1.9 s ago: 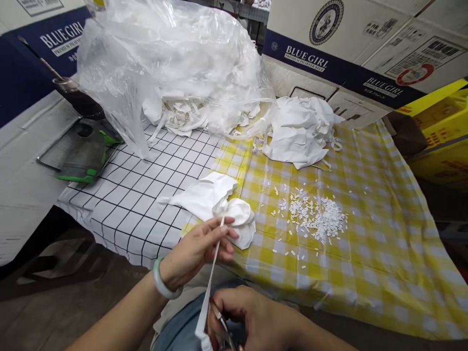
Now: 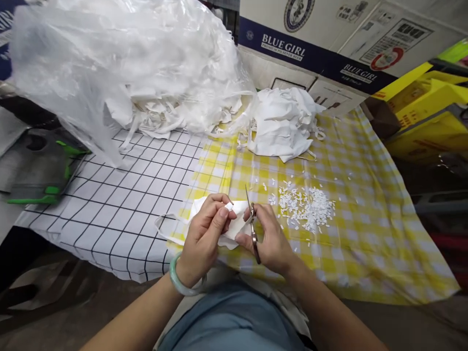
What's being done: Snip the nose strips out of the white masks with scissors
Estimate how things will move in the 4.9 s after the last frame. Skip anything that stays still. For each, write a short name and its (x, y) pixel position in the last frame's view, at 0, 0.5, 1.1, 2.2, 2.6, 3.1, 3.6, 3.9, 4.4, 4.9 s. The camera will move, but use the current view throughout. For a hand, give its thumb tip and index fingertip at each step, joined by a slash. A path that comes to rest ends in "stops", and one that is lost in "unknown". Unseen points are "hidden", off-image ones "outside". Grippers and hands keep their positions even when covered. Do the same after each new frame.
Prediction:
metal scissors: (252, 224) (259, 234) (259, 234) (291, 239) (259, 242) (331, 95) (243, 176) (236, 192) (230, 185) (238, 199)
white face mask: (223, 219) (222, 217) (223, 216) (252, 217) (239, 224) (298, 112) (286, 102) hidden hidden hidden
white face mask: hidden hidden hidden hidden hidden hidden hidden (204, 200) (200, 209) (202, 209)
left hand: (227, 208)/(236, 220) (243, 218)/(250, 230) (247, 222)/(253, 232) (291, 220)/(294, 234) (230, 236)/(233, 219) (265, 121)/(272, 102) (176, 118)/(170, 110) (189, 214)/(196, 199) (235, 227)/(234, 236) (227, 212)/(230, 214)
right hand: (229, 236)/(242, 225) (245, 249)/(268, 246) (244, 248)/(268, 247) (277, 240)/(299, 258) (254, 251)/(256, 227) (310, 110)/(329, 103) (239, 181)/(243, 174) (232, 197)/(235, 193) (225, 193)/(235, 191) (240, 204)/(245, 197)

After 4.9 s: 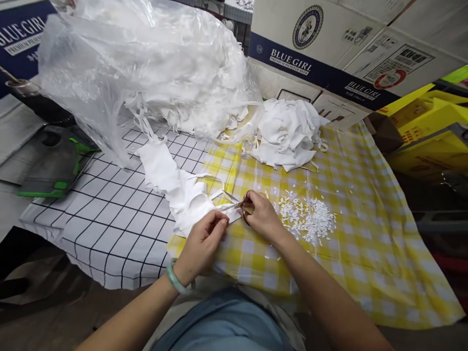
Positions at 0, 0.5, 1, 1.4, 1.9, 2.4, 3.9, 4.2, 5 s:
metal scissors: (241, 205) (255, 201) (261, 182) (268, 202) (268, 191) (262, 218) (261, 239) (268, 240) (287, 214)
white face mask: (205, 213) (235, 189) (221, 201) (221, 200) (224, 206) (218, 200) (223, 207) (225, 206) (227, 216)
left hand: (229, 218)/(232, 219) (250, 178)/(251, 186) (239, 213)/(247, 218) (251, 218)/(255, 226) (241, 230)/(248, 243) (236, 209)/(244, 224) (252, 227)/(258, 241) (262, 227)/(266, 240) (253, 247)/(244, 271)
right hand: (242, 210)/(247, 204) (239, 197)/(252, 197) (243, 195)/(251, 186) (247, 207)/(255, 200) (239, 204)/(242, 200) (240, 228)/(247, 219) (247, 246)/(267, 249) (254, 246)/(275, 252) (266, 212)/(272, 206)

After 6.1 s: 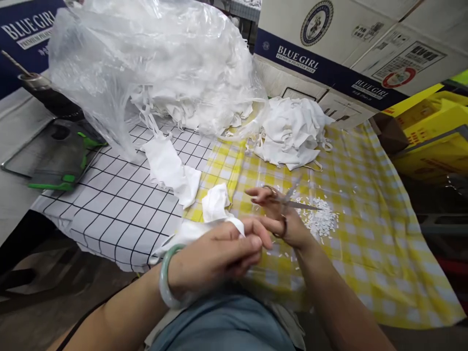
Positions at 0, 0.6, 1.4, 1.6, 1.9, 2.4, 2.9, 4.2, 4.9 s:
metal scissors: (284, 203) (250, 182) (282, 219) (272, 237) (265, 241) (265, 243) (265, 242) (289, 167) (238, 174)
white face mask: (208, 218) (226, 208) (248, 213) (247, 212) (249, 211) (247, 211) (248, 211) (264, 166) (296, 122)
white face mask: (170, 168) (170, 168) (170, 168) (170, 168) (170, 168) (170, 168) (170, 168) hidden (181, 174)
left hand: (262, 234)/(263, 244) (214, 218)/(223, 223) (243, 212)/(250, 229) (248, 217)/(255, 232) (250, 225)/(255, 240) (253, 231)/(262, 244) (255, 232)/(262, 245) (257, 168)/(261, 168) (189, 185)/(193, 185)
right hand: (250, 230)/(254, 219) (229, 196)/(240, 188) (262, 223)/(270, 213) (252, 245)/(271, 241) (247, 255)/(270, 255) (248, 256)/(269, 256) (249, 253)/(270, 257) (273, 171)/(279, 165) (227, 180)/(240, 177)

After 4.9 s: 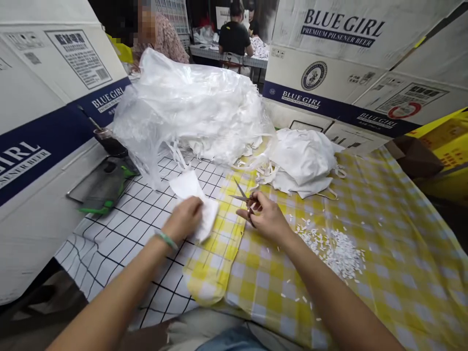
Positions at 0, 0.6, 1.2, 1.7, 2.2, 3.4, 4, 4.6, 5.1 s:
metal scissors: (248, 202) (259, 210) (269, 215) (274, 207) (267, 206) (272, 265) (272, 266) (308, 271) (313, 264)
white face mask: (196, 200) (234, 245) (247, 262) (245, 253) (251, 260) (245, 263) (245, 262) (252, 256) (256, 255)
left hand: (203, 211)/(206, 212) (234, 190)/(237, 193) (240, 242)/(243, 236) (229, 213)/(234, 214) (244, 236)/(251, 249) (257, 252)/(268, 266) (261, 255)/(274, 267) (301, 253)/(306, 268) (291, 260)/(298, 272)
right hand: (238, 209)/(250, 205) (244, 218)/(257, 210) (249, 230)/(259, 220) (259, 226)/(262, 212) (248, 225)/(251, 214) (258, 280)/(280, 281) (258, 279)/(281, 282) (291, 272)/(317, 295) (291, 273)/(301, 264)

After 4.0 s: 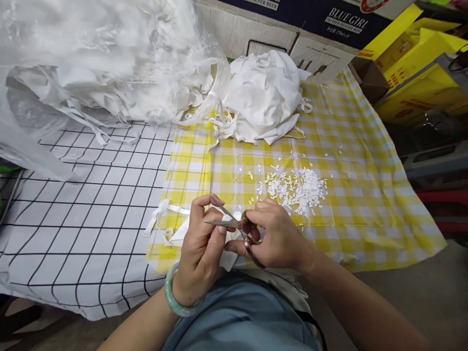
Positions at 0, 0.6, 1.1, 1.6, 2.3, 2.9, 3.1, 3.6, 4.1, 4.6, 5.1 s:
metal scissors: (241, 226) (294, 215) (289, 211) (270, 194) (183, 200) (196, 189) (198, 190) (179, 178) (201, 214) (204, 233) (206, 232)
white face mask: (208, 234) (221, 224) (225, 220) (226, 231) (202, 239) (200, 229) (194, 227) (201, 231) (194, 234) (209, 212) (211, 209)
left hand: (222, 223)/(239, 231) (269, 205)/(275, 219) (258, 217)/(267, 225) (200, 232)/(207, 234) (138, 243)/(151, 234) (181, 238)/(202, 234) (185, 224)/(202, 228) (176, 233)/(193, 238) (173, 209)/(189, 221) (194, 222)/(199, 245) (196, 222)/(206, 241)
right hand: (226, 246)/(252, 238) (262, 225)/(289, 236) (262, 226)/(272, 214) (249, 205)/(260, 195) (189, 211)/(193, 201) (200, 195)/(198, 187) (197, 196)/(196, 186) (196, 193)/(191, 188) (197, 227)/(207, 211) (204, 251)/(234, 236) (202, 251)/(233, 239)

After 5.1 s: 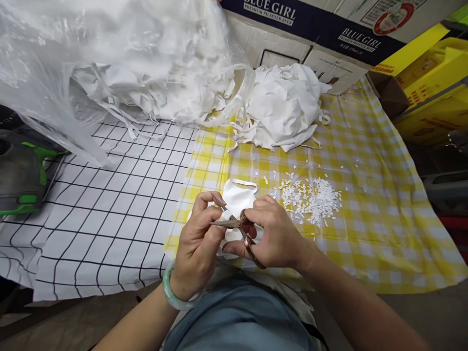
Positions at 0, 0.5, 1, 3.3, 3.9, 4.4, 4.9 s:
metal scissors: (241, 225) (257, 222) (319, 209) hidden (324, 194) stops
white face mask: (235, 207) (241, 206) (252, 218) hidden hidden hidden hidden
pile of white masks: (282, 105) (282, 105) (282, 105) (335, 117) (376, 102) (370, 100) (370, 100)
left hand: (222, 218)/(230, 236) (237, 213)/(243, 229) (275, 201)/(272, 215) (351, 89)/(343, 85) (323, 109)/(306, 118) (290, 163)/(286, 152) (287, 149)/(283, 156)
right hand: (222, 246)/(251, 238) (234, 241)/(262, 239) (290, 219)/(303, 223) (376, 97)/(378, 95) (337, 96)/(325, 97) (293, 152)/(286, 147) (289, 151)/(289, 155)

